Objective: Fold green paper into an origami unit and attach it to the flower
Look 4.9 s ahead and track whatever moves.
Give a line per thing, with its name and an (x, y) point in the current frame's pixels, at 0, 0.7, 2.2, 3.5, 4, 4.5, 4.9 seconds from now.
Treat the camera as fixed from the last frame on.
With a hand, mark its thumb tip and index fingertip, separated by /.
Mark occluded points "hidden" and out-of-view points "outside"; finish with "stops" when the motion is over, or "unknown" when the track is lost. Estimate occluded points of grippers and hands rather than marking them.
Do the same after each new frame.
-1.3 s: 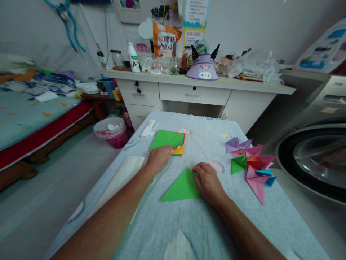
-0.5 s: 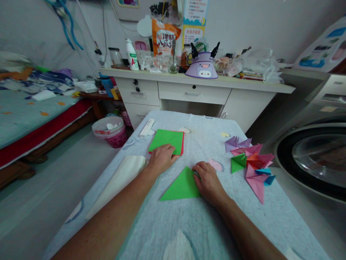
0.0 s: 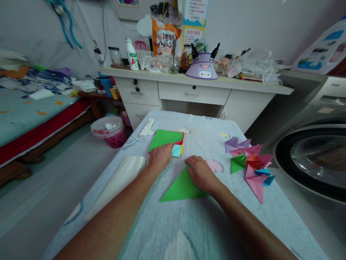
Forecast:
bundle of colored square paper sheets: (167, 140) (167, 140) (165, 139) (178, 146) (183, 144) stops
left hand: (172, 148)/(170, 150) (174, 153)/(172, 151) (163, 141)/(164, 142) (165, 139)/(165, 135) (174, 144)/(172, 135) (171, 142)/(170, 138) (175, 145)/(173, 141)
right hand: (190, 168)/(184, 164) (185, 162)/(177, 149) (186, 162)/(180, 153) (191, 150)/(189, 147) (196, 148)/(192, 144) (195, 149)/(192, 144) (197, 148)/(196, 145)

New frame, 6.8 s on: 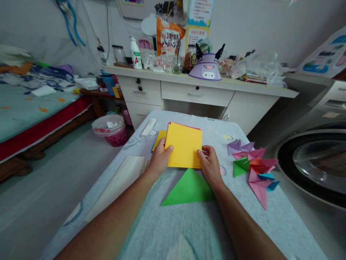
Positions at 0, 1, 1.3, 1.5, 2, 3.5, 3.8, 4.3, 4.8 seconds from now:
green origami paper sheet: (188, 189) (188, 189) (188, 189) (188, 189) (188, 189) (201, 184) (202, 177) (197, 176) (190, 184)
bundle of colored square paper sheets: (184, 145) (175, 136) (172, 138) (171, 140) (171, 141) stops
left hand: (174, 147)/(172, 141) (163, 145)/(162, 137) (159, 146)/(159, 137) (158, 146)/(159, 136) (161, 150)/(160, 140) (179, 197)/(190, 187) (178, 191)/(188, 184) (184, 192)/(188, 190) (188, 200)/(188, 200)
right hand: (199, 151)/(201, 150) (188, 144)/(190, 140) (184, 146)/(184, 142) (182, 148)/(183, 142) (182, 151)/(181, 145) (215, 179)/(219, 181) (217, 178)/(221, 181) (210, 188)/(205, 176) (205, 188)/(196, 181)

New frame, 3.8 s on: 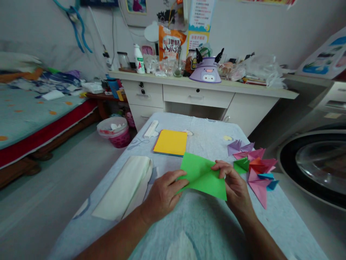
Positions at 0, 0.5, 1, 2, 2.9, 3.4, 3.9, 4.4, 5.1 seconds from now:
green origami paper sheet: (202, 176) (197, 174) (191, 182) (189, 181) (189, 180) (191, 184) (188, 189) (189, 189) (189, 191)
left hand: (179, 189)/(189, 182) (185, 189)/(189, 187) (189, 197)/(189, 198) (184, 182)/(180, 187) (183, 178)/(181, 180) (185, 183)/(188, 167) (188, 181)/(191, 175) (189, 179)/(187, 186) (189, 179)/(183, 189)
right hand: (217, 177)/(220, 179) (210, 186)/(205, 174) (205, 187)/(196, 179) (198, 183)/(199, 188) (200, 181)/(201, 180) (199, 183)/(201, 187) (196, 186)/(197, 190) (196, 185)/(198, 190) (196, 186)/(196, 183)

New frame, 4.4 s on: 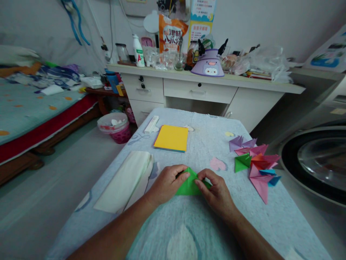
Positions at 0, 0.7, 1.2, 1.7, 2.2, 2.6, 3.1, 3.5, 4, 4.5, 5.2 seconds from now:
green origami paper sheet: (189, 184) (190, 186) (189, 188) (190, 188) (189, 190) (189, 190) (188, 192) (187, 193) (184, 188) (187, 182) (192, 177)
left hand: (189, 174)/(188, 181) (190, 174)/(184, 185) (190, 177)/(191, 182) (191, 176)/(187, 185) (191, 177)/(191, 181) (190, 177)/(192, 179) (190, 176)/(192, 179) (188, 174)/(188, 181) (182, 169)/(182, 174) (184, 162)/(186, 167) (187, 163)/(189, 162)
right hand: (197, 181)/(199, 185) (197, 182)/(197, 178) (194, 182)/(196, 189) (194, 183)/(197, 189) (193, 183)/(196, 191) (193, 184)/(197, 193) (193, 184)/(197, 193) (192, 186)/(196, 192) (199, 189)/(196, 184) (204, 181)/(200, 170) (199, 181)/(191, 178)

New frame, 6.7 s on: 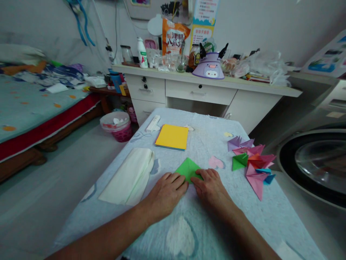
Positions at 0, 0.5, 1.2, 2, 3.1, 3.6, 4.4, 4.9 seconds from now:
left hand: (183, 191)/(189, 186) (167, 196)/(171, 187) (180, 197)/(184, 188) (168, 195)/(171, 191) (185, 177)/(182, 156) (184, 176)/(182, 173) (192, 186)/(191, 181) (184, 184)/(190, 181)
right hand: (195, 182)/(191, 181) (194, 180)/(193, 180) (187, 178)/(194, 163) (211, 178)/(214, 156) (219, 167)/(214, 163) (206, 176)/(203, 166) (213, 173)/(208, 170) (207, 180)/(200, 175)

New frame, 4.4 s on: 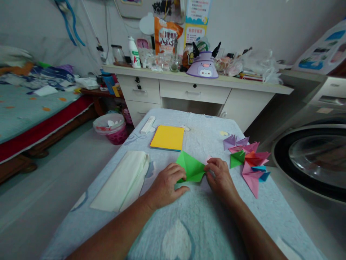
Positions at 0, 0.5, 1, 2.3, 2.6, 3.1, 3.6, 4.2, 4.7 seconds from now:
left hand: (188, 187)/(187, 183) (180, 186)/(187, 183) (177, 185)/(187, 173) unknown
right hand: (209, 173)/(204, 170) (203, 181)/(196, 175) (199, 181)/(194, 181) (200, 176)/(201, 179) (200, 174)/(201, 176) (197, 184)/(195, 171) (197, 187)/(193, 180) (202, 174)/(203, 174) (202, 175)/(202, 165)

